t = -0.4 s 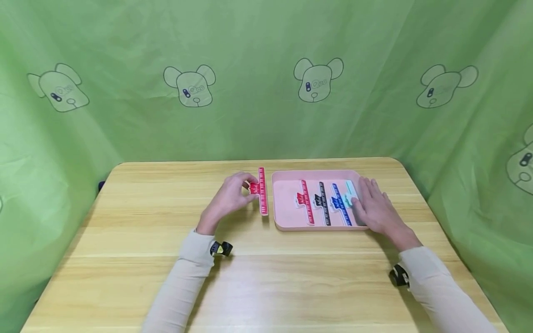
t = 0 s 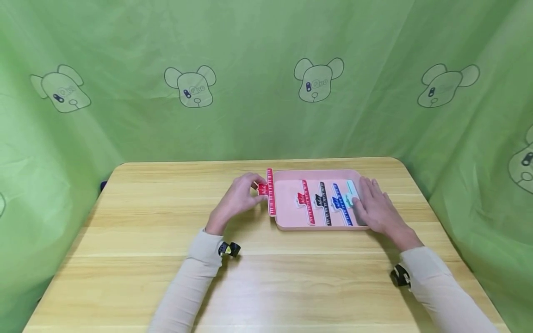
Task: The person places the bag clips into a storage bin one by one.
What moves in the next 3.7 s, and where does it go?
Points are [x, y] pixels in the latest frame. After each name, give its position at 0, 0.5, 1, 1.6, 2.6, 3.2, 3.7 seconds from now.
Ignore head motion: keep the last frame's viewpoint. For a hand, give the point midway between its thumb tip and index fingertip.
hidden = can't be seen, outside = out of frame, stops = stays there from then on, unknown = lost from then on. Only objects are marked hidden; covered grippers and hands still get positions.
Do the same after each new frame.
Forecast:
red bag clip: [269, 191] [279, 192] [285, 193] [287, 196] [289, 199] stops
left hand: [279, 191] [288, 192] [294, 195] [297, 196] [300, 200] [301, 198] [293, 193]

